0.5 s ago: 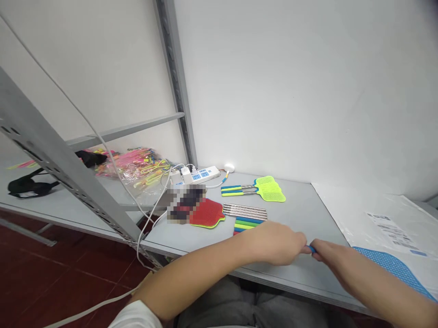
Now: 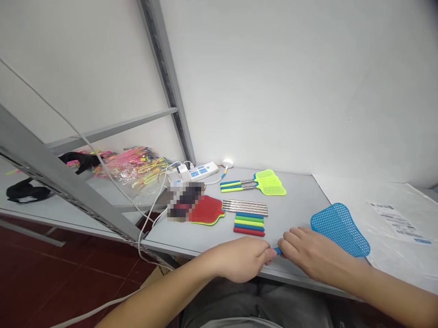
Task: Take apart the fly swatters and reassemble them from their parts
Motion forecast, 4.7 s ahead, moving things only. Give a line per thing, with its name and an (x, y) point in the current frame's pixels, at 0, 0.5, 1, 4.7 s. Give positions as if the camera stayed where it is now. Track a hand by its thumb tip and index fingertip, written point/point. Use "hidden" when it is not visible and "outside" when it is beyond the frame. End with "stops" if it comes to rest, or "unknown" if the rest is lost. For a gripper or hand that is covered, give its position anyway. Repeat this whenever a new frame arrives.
blue swatter head: (340, 231) (334, 218) hidden (287, 194)
blue handle grip: (276, 251) (269, 225) (292, 211) hidden
left hand: (276, 255)/(263, 270) (267, 230)/(261, 235) (286, 214)/(279, 212) (258, 223)/(259, 207)
right hand: (293, 248)/(291, 256) (280, 229)/(285, 238) (297, 214)/(306, 224) (264, 204)/(262, 200)

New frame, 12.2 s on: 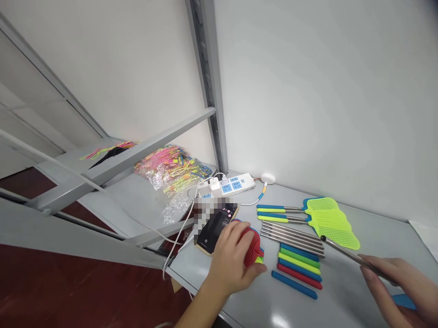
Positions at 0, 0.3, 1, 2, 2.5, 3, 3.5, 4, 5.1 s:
blue swatter head: hidden hidden outside (366, 289) (381, 308) outside (404, 316) (389, 322) (244, 245)
metal swatter rod: hidden hidden (343, 262) (278, 268) (273, 278) (259, 274) (295, 316) (260, 309) outside
red swatter head: (249, 246) (244, 244) (239, 240) stops
left hand: (264, 269)/(254, 237) (254, 275)/(249, 252) (316, 287)/(322, 271) (289, 277)/(272, 276) (338, 305)/(315, 301) (301, 282)/(301, 288) (247, 283)/(264, 303) (232, 249)/(237, 257) (207, 273)/(210, 262)

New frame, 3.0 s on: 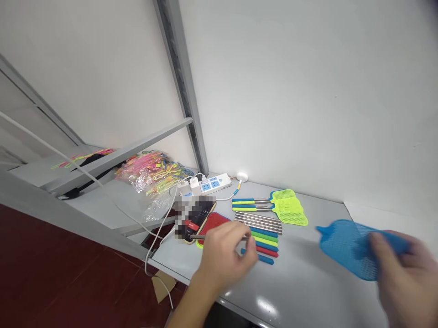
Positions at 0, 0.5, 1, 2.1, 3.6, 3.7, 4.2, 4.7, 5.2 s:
blue swatter head: (359, 249) (322, 260) (312, 265) (214, 229) stops
metal swatter rod: (219, 238) (238, 256) (222, 266) (193, 288) (256, 211) (255, 211) hidden hidden hidden
left hand: (247, 238)/(248, 243) (207, 240)/(218, 251) (202, 227)/(206, 233) (183, 248)/(187, 242) (236, 240)/(238, 232) (254, 254)/(260, 248) (275, 264)/(279, 246) (279, 265)/(280, 249) (276, 266)/(281, 256)
right hand: (364, 239)/(365, 238) (329, 244)/(332, 242) (318, 247)/(319, 241) (211, 245)/(218, 201) (273, 215)/(271, 218) (268, 211)/(267, 215) (265, 212)/(259, 215) (263, 217)/(259, 217) (267, 210)/(263, 211)

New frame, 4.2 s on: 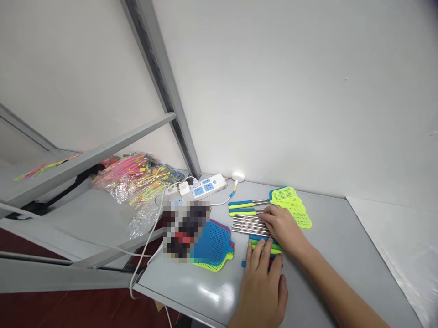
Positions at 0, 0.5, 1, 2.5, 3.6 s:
neon green swatter head: (296, 211) (296, 211) (296, 211) outside outside
neon green handle grip: (242, 213) (242, 213) (242, 213) (323, 284) hidden
metal swatter rod: (261, 211) (261, 211) (261, 211) (367, 308) (405, 258)
left hand: (281, 278)/(284, 257) (286, 280)/(285, 260) (283, 282)/(288, 269) (329, 313)/(317, 272) (248, 292)/(242, 309)
right hand: (265, 217)/(259, 220) (264, 223)/(259, 223) (268, 215)/(264, 215) (359, 310)/(354, 308) (433, 283)/(416, 284)

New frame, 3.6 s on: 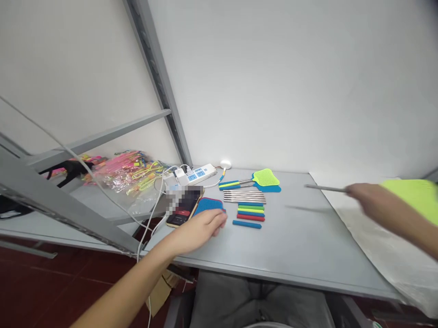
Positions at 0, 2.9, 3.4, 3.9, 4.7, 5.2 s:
neon green swatter head: (412, 195) hidden (311, 195) (316, 234) (302, 263) hidden
metal swatter rod: (332, 189) hidden (262, 232) (267, 250) (230, 283) (245, 326)

